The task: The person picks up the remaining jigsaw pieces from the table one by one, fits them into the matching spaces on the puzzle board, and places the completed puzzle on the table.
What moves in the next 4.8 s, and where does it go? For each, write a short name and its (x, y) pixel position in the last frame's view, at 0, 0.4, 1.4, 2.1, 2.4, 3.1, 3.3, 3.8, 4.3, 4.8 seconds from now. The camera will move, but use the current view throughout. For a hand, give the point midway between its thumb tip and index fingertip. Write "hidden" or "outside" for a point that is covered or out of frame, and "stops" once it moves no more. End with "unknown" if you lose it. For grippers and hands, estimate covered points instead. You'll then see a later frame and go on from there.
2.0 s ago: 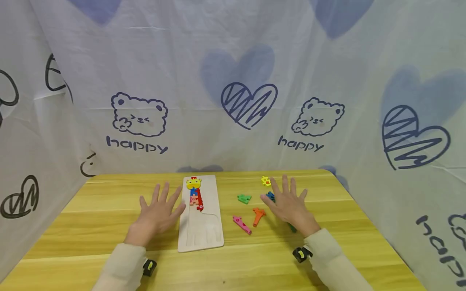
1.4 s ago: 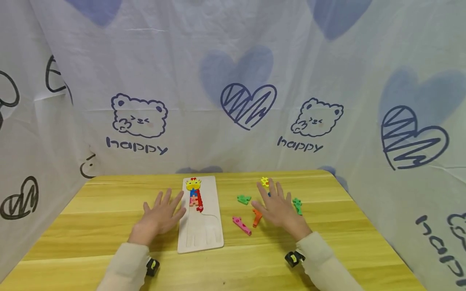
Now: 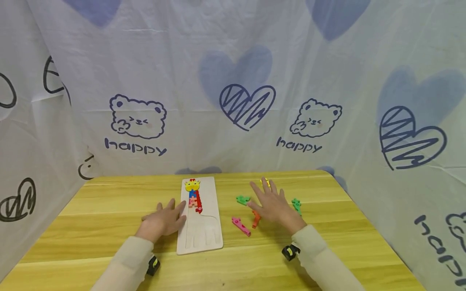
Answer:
small light green puzzle piece: (242, 200) (242, 200) (242, 201) (239, 202) (234, 202) (223, 202) (219, 204) (207, 207) (201, 210) (196, 211)
right hand: (247, 189) (245, 194) (236, 199) (233, 200) (229, 199) (219, 201) (215, 202) (205, 205) (199, 208) (194, 210)

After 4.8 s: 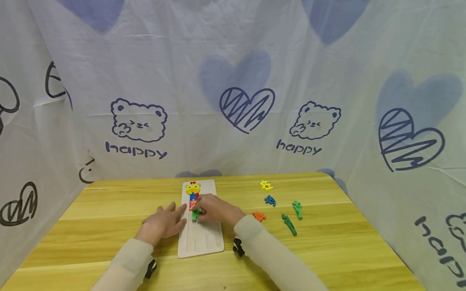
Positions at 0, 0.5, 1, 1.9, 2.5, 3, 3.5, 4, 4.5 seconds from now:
right hand: (194, 213) (192, 213) (192, 213) (192, 212) (192, 211) (195, 211) (231, 186) (259, 182) (262, 186)

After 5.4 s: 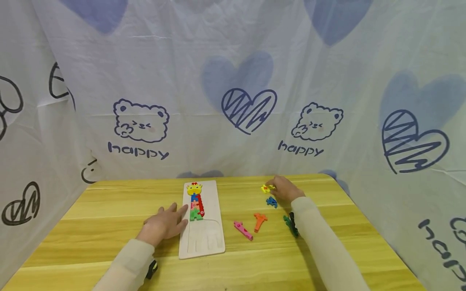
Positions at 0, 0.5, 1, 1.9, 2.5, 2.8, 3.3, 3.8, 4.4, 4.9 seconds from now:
yellow puzzle piece with red spot: (267, 188) (266, 188) (256, 182) (234, 192) (223, 202) (216, 205) (204, 215) (197, 220) stops
right hand: (264, 187) (264, 187) (254, 181) (233, 191) (222, 201) (216, 204) (206, 212) (199, 217) stops

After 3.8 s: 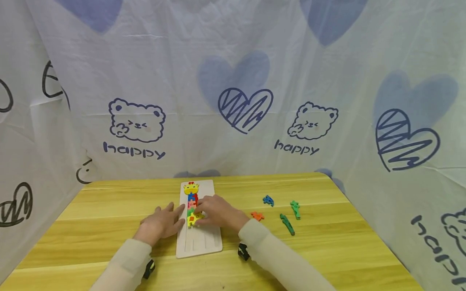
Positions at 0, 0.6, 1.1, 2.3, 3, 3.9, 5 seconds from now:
right hand: (196, 216) (194, 219) (195, 219) (200, 218) (215, 207) (261, 199) (260, 201)

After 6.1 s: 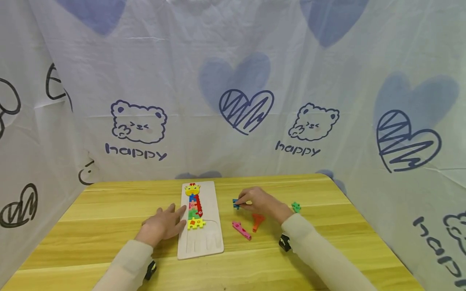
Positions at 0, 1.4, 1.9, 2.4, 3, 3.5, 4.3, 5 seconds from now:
curved dark blue puzzle piece: (237, 204) (213, 216) (210, 217) (208, 220) (207, 222) stops
right hand: (236, 203) (212, 214) (209, 216) (206, 217) (206, 218) (207, 219) (207, 221) (229, 226)

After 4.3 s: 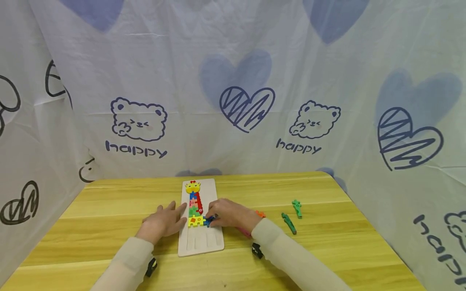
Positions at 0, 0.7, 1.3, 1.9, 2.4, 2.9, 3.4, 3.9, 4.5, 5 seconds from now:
long pink puzzle piece: (245, 232) (245, 232) (242, 229) (242, 229) (233, 227) (220, 228) (211, 232) (206, 234) (200, 236) (197, 237)
right hand: (207, 218) (230, 223) (238, 226) (237, 226) (228, 224) (216, 224) (207, 227) (203, 230) (198, 233) (194, 236)

